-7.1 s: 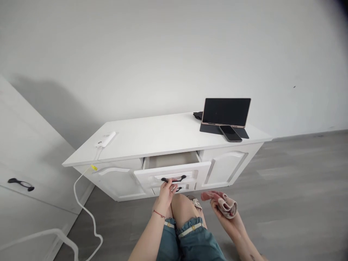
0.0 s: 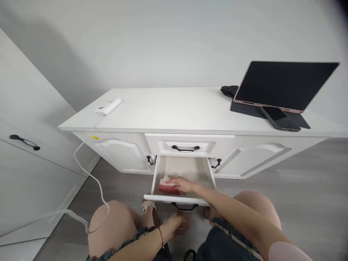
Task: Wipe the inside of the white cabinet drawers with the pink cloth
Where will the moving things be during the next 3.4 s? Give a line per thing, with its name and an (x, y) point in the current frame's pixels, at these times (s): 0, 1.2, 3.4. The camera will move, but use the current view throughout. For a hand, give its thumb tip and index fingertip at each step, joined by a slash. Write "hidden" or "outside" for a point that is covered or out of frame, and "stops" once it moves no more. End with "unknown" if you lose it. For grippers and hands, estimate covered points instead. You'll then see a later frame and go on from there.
pink cloth: (169, 186) (172, 162) (194, 187)
left hand: (189, 219)/(186, 215) (185, 208)/(183, 204) (186, 205)/(184, 204)
right hand: (175, 189)/(166, 184) (174, 160)/(171, 160) (204, 188)/(193, 185)

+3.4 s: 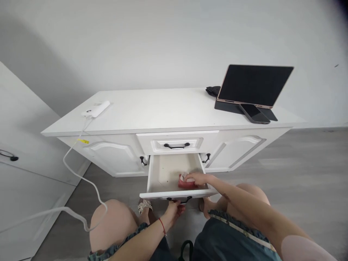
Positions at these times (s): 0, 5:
white drawer with black handle: (179, 196) (179, 188)
left hand: (181, 200)/(179, 199) (176, 192)/(174, 192)

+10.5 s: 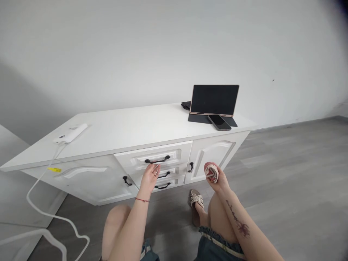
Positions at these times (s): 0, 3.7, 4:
pink cloth: (212, 172) (137, 190) (137, 174)
white drawer with black handle: (157, 157) (163, 205) (161, 204)
left hand: (154, 165)/(152, 165) (156, 209)/(161, 216) (155, 209)/(162, 215)
right hand: (213, 166)/(213, 166) (147, 196)/(142, 198) (146, 177)/(139, 180)

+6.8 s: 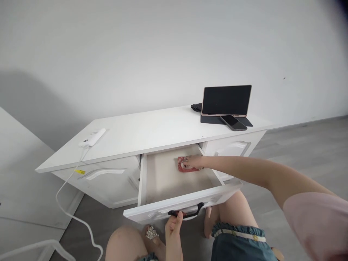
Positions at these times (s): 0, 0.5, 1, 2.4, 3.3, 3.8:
pink cloth: hidden hidden (174, 189) (170, 174) (210, 181) (175, 198)
white drawer with black handle: hidden (185, 205) (185, 205) (178, 181) stops

